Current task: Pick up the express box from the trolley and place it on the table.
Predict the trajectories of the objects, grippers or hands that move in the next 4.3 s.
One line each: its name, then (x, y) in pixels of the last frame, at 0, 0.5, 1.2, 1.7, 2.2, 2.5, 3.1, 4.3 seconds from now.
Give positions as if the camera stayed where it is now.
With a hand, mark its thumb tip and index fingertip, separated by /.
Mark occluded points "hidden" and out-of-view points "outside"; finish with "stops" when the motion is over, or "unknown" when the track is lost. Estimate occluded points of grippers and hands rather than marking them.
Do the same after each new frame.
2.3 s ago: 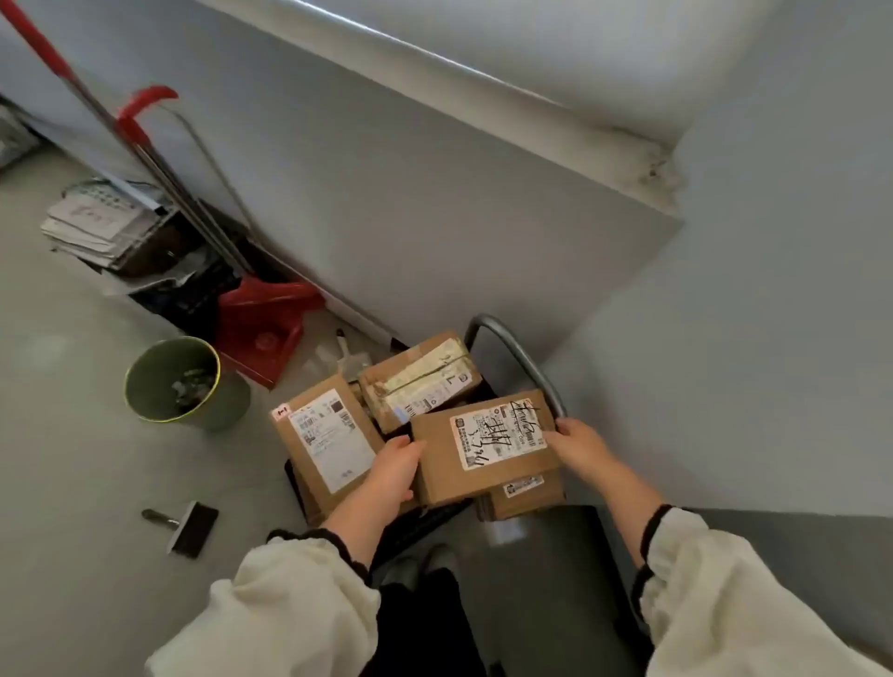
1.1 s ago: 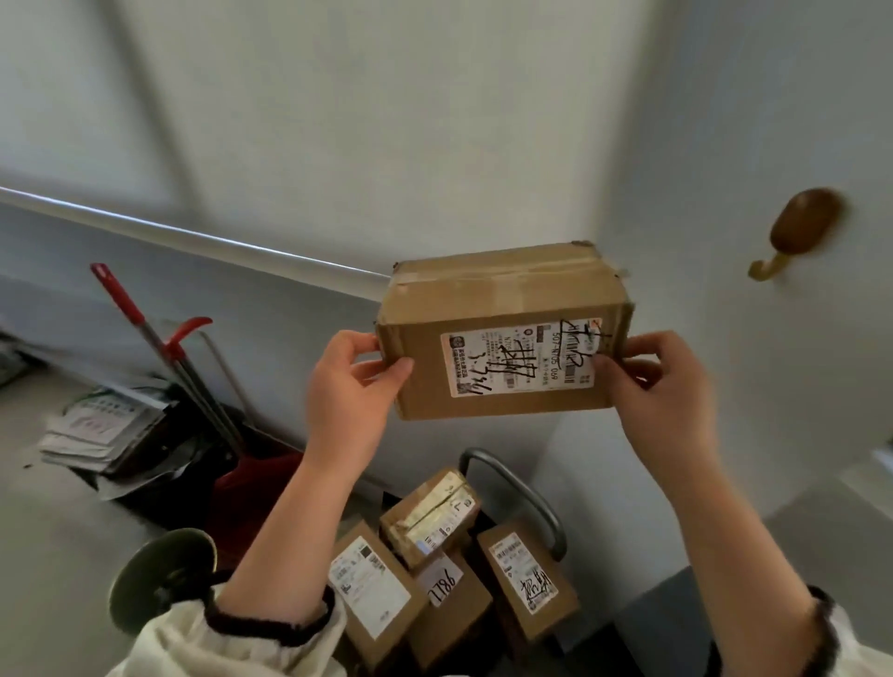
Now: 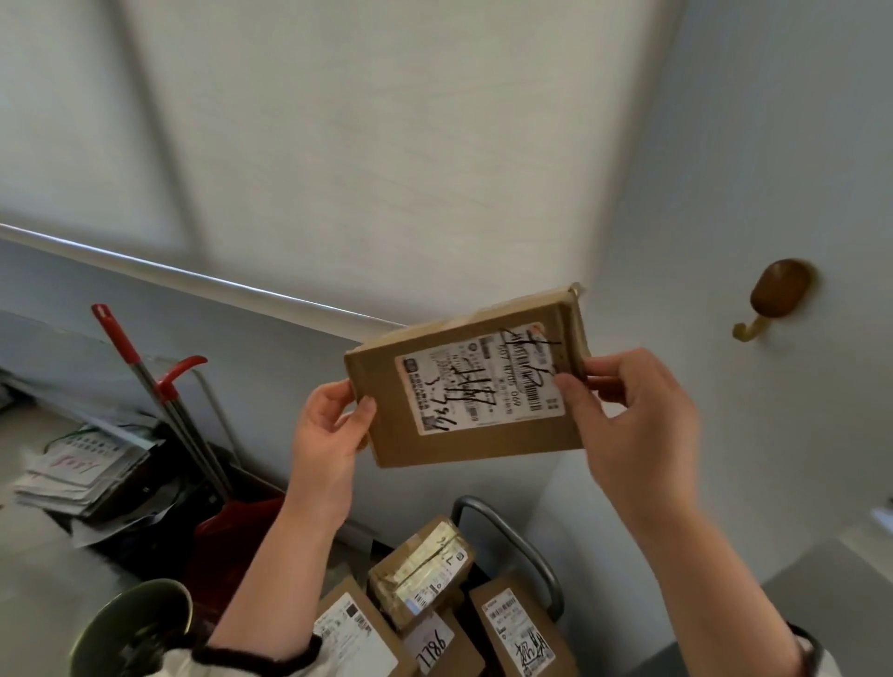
large cardboard box with scribbled label: (467, 382) (487, 351) (546, 249) (534, 286) (564, 329) (541, 347) (482, 349) (537, 497)
left hand: (372, 396)/(367, 385) (374, 365)/(364, 346) (388, 310)/(388, 296) (416, 348)/(400, 288) (509, 381)/(447, 301) (471, 387)/(429, 323) (343, 354)/(372, 360) (441, 465)/(430, 412)
right hand: (559, 375)/(575, 373) (598, 363)/(616, 345) (692, 278)/(663, 306) (661, 374)/(672, 308) (658, 402)/(674, 352) (637, 413)/(646, 360) (584, 447)/(599, 402) (646, 507)/(638, 460)

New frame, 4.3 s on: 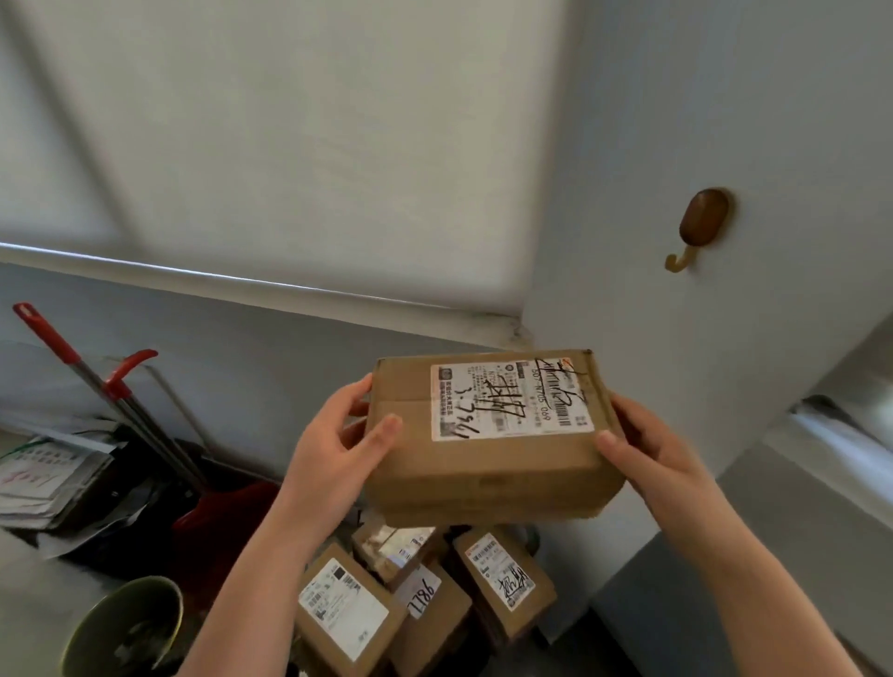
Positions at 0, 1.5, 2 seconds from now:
large cardboard box with scribbled label: (491, 433) outside outside
left hand: (396, 413)/(384, 367) outside/(880, 595) outside/(859, 594)
right hand: (588, 427)/(582, 388) outside outside

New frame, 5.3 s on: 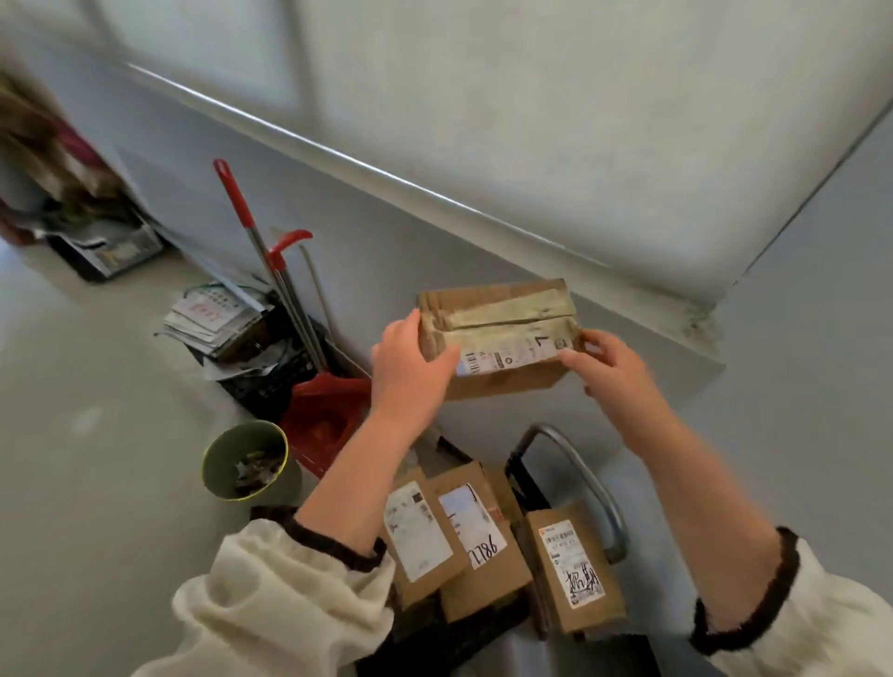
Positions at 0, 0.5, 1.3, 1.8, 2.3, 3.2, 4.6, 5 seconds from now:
small cardboard box with yellowish taped label: (500, 336) (370, 35) outside outside hidden hidden (615, 291) outside
left hand: (453, 338)/(427, 306) (287, 150)/(193, 4) outside (230, 84)/(206, 3) unknown
right hand: (558, 344)/(566, 325) (536, 176)/(578, 89) (650, 130)/(672, 125) (431, 61)/outside outside outside (742, 389)/(734, 290) outside

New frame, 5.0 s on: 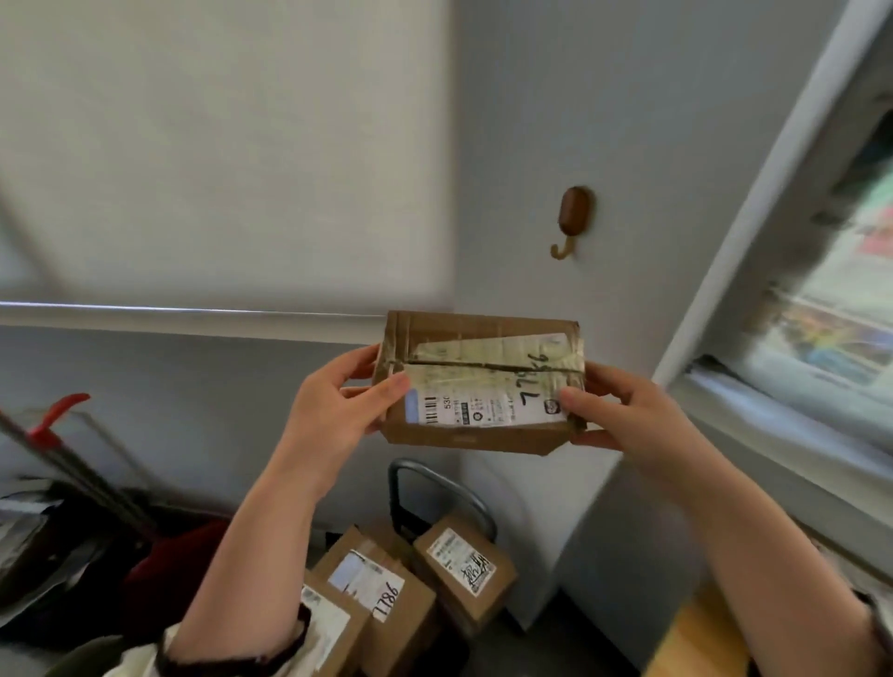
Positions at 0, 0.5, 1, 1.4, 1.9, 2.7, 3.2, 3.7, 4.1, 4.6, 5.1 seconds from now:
small cardboard box with yellowish taped label: (481, 381) outside outside outside outside outside stops
cardboard box with white label and pink sticker: (326, 625) (326, 625) (326, 625) (326, 625) (326, 625) (326, 625) (326, 625) (326, 625) (300, 625) (262, 568) (78, 355)
left hand: (405, 375)/(400, 343) outside outside outside outside outside (398, 536)/(370, 487) (227, 634)/(192, 618) (295, 648)/(272, 647) (259, 610)/(231, 587) (29, 418)/outside
right hand: (554, 389)/(552, 357) outside outside outside outside outside (557, 509)/(553, 457) (350, 574)/(344, 524) (322, 606)/(326, 581) (286, 556)/(276, 539) (229, 368)/(190, 331)

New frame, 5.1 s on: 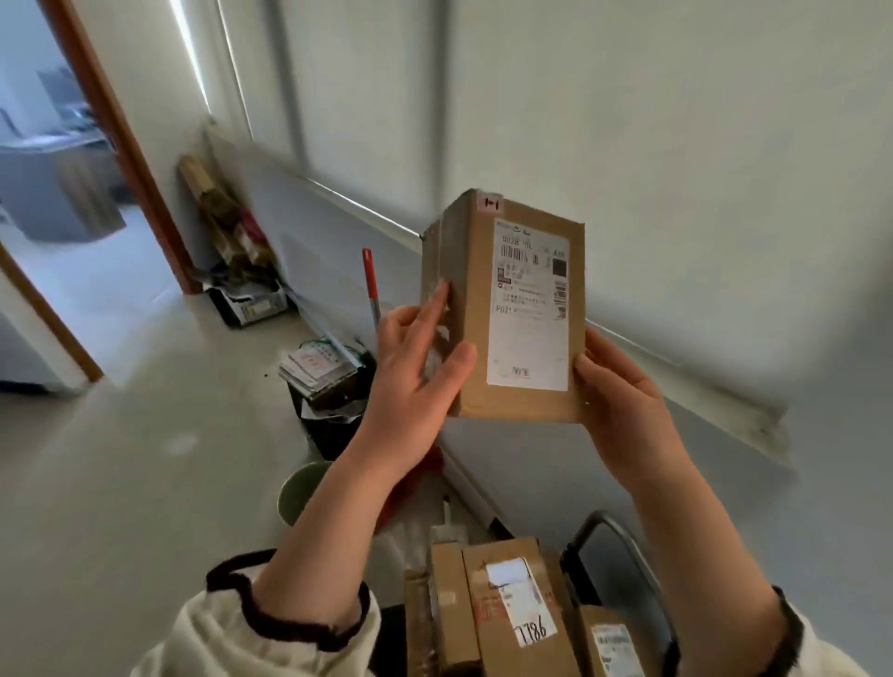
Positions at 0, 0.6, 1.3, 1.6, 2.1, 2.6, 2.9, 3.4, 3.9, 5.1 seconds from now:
cardboard box with white label and pink sticker: (508, 307) (615, 217) (506, 208) (515, 109) (543, 144) (500, 289) (536, 308) (540, 419) outside hidden
left hand: (478, 342)/(448, 275) (671, 319)/(625, 225) (429, 245)/(466, 227) (455, 216)/(438, 156) (473, 228)/(456, 176) (454, 237)/(462, 271) (500, 335)/(493, 278) (513, 391)/(504, 392) outside/(828, 632) unknown
right hand: (574, 363)/(562, 318) (613, 346)/(558, 312) (541, 275)/(574, 177) (596, 258)/(639, 143) (603, 247)/(632, 162) (540, 294)/(538, 248) (619, 232)/(584, 284) (576, 414)/(575, 408) outside unknown

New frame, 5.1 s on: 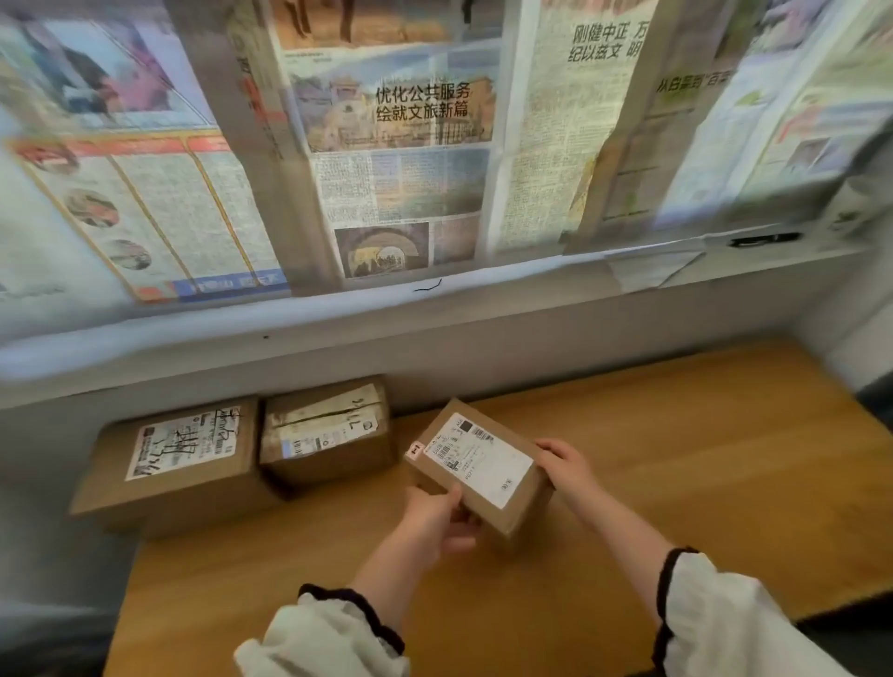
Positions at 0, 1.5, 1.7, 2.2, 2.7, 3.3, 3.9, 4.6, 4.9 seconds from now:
cardboard box with white label and pink sticker: (477, 465) (445, 397) (450, 398) (450, 398) hidden hidden hidden hidden hidden
left hand: (466, 490)/(443, 484) (419, 415)/(431, 433) (421, 401)/(424, 431) (8, 657)/outside unknown
right hand: (529, 451)/(523, 446) (491, 398)/(505, 384) (483, 377)/(502, 356) (317, 395)/(304, 358) outside outside outside outside outside

